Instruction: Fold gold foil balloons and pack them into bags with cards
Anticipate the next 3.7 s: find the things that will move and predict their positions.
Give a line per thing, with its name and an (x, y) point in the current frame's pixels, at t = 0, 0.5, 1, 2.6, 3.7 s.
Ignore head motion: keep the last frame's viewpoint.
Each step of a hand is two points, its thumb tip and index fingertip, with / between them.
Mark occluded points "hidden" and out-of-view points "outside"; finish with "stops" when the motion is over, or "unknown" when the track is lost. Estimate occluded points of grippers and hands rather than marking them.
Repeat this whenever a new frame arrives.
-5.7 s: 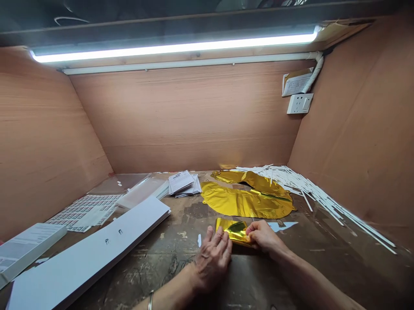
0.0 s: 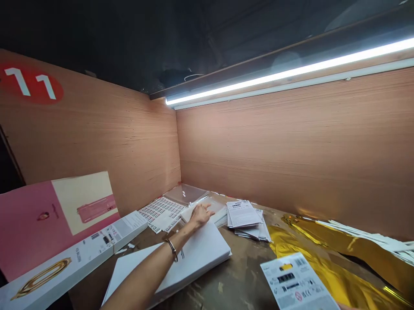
white printed folding card: hidden (286, 276) (335, 285) outside outside
clear plastic bag: (206, 208) (208, 207) (244, 212) outside outside
left hand: (215, 214)/(215, 208) (207, 205)/(207, 203) (245, 225)/(251, 225) outside outside

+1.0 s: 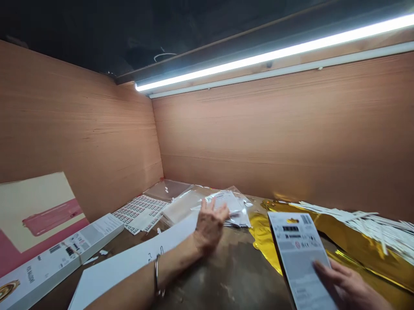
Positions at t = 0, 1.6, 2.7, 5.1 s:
white printed folding card: (301, 261) outside outside (287, 302)
clear plastic bag: (223, 204) (282, 308) outside outside
left hand: (224, 216)/(231, 216) outside outside outside
right hand: (313, 260)/(298, 254) outside outside unknown

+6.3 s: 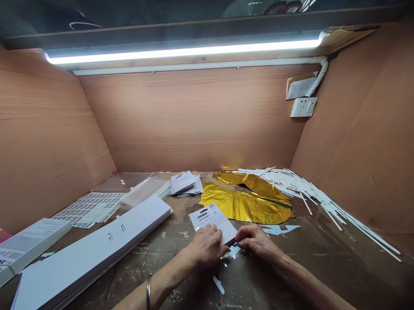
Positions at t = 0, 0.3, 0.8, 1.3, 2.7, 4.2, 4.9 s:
white printed folding card: (213, 224) (212, 228) (215, 230) (216, 229) (212, 234) (181, 179) (184, 178)
clear plastic bag: (215, 229) (214, 233) (217, 238) (218, 236) (213, 237) (181, 180) (184, 179)
right hand: (241, 241)/(236, 243) (239, 246)/(239, 251) (302, 270)/(301, 279) (240, 244)/(243, 250) (238, 247)/(240, 251) unknown

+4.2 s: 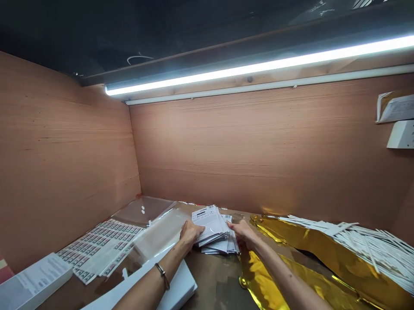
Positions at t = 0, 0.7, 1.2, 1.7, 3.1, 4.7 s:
gold foil balloon: (310, 277) (310, 277) (310, 277) (301, 300) (278, 191) outside
stack of packaged balloons: (219, 241) (218, 236) (217, 234) (213, 230) stops

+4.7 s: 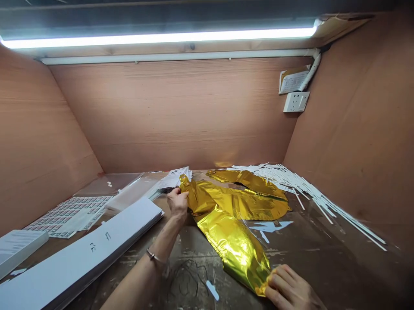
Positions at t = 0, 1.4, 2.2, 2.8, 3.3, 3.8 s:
gold foil balloon: (226, 237) (217, 243) (220, 234) (233, 246) (231, 236) (230, 239)
right hand: (274, 297)/(264, 295) (205, 241)/(207, 241) (236, 223)/(231, 222) (253, 265)/(245, 265) (245, 249)/(247, 259) (245, 244)/(245, 238)

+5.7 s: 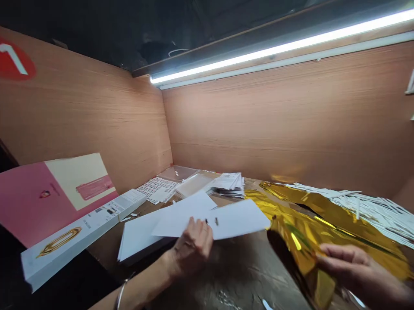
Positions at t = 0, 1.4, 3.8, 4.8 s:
white printed folding card: (213, 222) (290, 285) hidden (323, 229)
clear plastic bag: (194, 184) (194, 184) (239, 195) (250, 224)
left hand: (204, 240)/(210, 231) (293, 307)/(272, 258) (239, 205)/(243, 198) (257, 236)/(252, 243)

